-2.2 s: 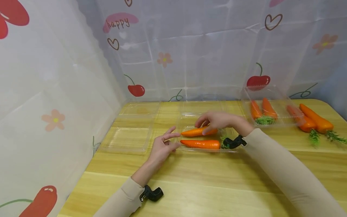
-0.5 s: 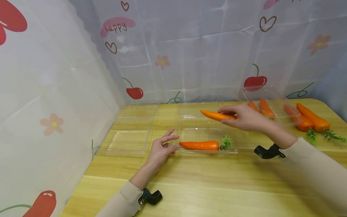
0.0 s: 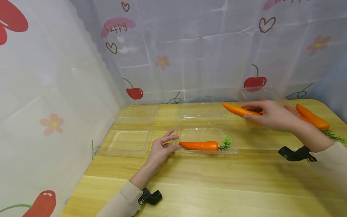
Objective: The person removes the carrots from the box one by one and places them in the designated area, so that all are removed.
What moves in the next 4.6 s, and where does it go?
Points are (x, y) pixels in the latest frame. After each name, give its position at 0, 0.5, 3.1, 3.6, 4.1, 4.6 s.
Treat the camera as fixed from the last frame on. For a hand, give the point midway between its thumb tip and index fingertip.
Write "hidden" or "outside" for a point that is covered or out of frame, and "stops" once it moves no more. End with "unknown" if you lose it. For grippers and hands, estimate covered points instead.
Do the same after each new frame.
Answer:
orange toy carrot: (243, 112) (271, 107) hidden (328, 119) stops
right hand: (243, 112) (269, 104) unknown

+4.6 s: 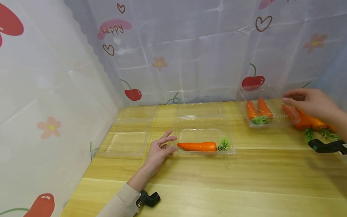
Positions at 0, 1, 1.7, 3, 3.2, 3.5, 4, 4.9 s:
orange toy carrot: (198, 146) (198, 146) (198, 146) (198, 146) (198, 146) (198, 147) (198, 147) (201, 140)
right hand: (285, 97) (252, 107) (232, 119) (205, 136) (205, 140) (205, 145) (206, 147) (208, 142)

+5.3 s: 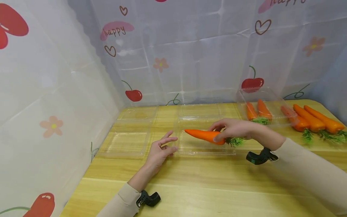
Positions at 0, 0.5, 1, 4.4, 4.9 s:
orange toy carrot: (206, 136) (220, 128) (239, 118) (333, 118) (333, 118)
right hand: (212, 138) (226, 129) (246, 119) unknown

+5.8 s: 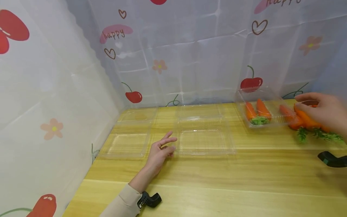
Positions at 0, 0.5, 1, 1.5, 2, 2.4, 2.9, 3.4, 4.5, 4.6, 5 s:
open clear plastic clamshell box: (203, 130) (203, 130) (202, 131) (198, 131) (193, 132) (187, 131) (179, 132) (175, 132) stops
left hand: (177, 144) (177, 144) (175, 144) (173, 145) (168, 143) (161, 142) (153, 141) (149, 139) (157, 135) (161, 136) (176, 137)
right hand: (298, 100) (254, 123) (232, 136) (227, 135) (222, 134) (216, 134) (207, 135) (201, 135) (220, 137) (223, 137) (234, 135)

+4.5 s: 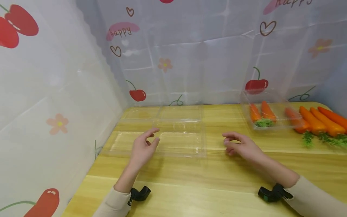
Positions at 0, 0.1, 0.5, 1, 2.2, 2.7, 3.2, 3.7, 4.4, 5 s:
clear lidded plastic box with two carrots: (268, 110) (268, 110) (268, 110) (268, 110) (264, 113) (261, 117) (258, 119) (256, 123) (256, 124) (255, 126)
left hand: (161, 134) (165, 135) (181, 137) (194, 137) (223, 138) (233, 135) (242, 133) (234, 124) (228, 126) (226, 132)
right hand: (224, 138) (227, 138) (238, 136) (258, 130) (263, 134) (268, 139) (272, 140) (278, 143) (288, 145) (292, 144)

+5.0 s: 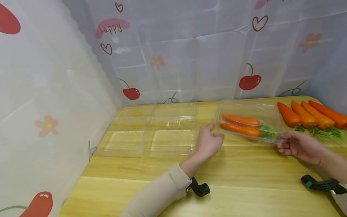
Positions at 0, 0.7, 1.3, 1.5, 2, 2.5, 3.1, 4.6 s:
left hand: (220, 129) (224, 139) (223, 136) (222, 133) (225, 136) stops
right hand: (284, 138) (283, 132) (283, 125) (283, 126) (284, 136) (285, 136) (284, 136) (289, 132)

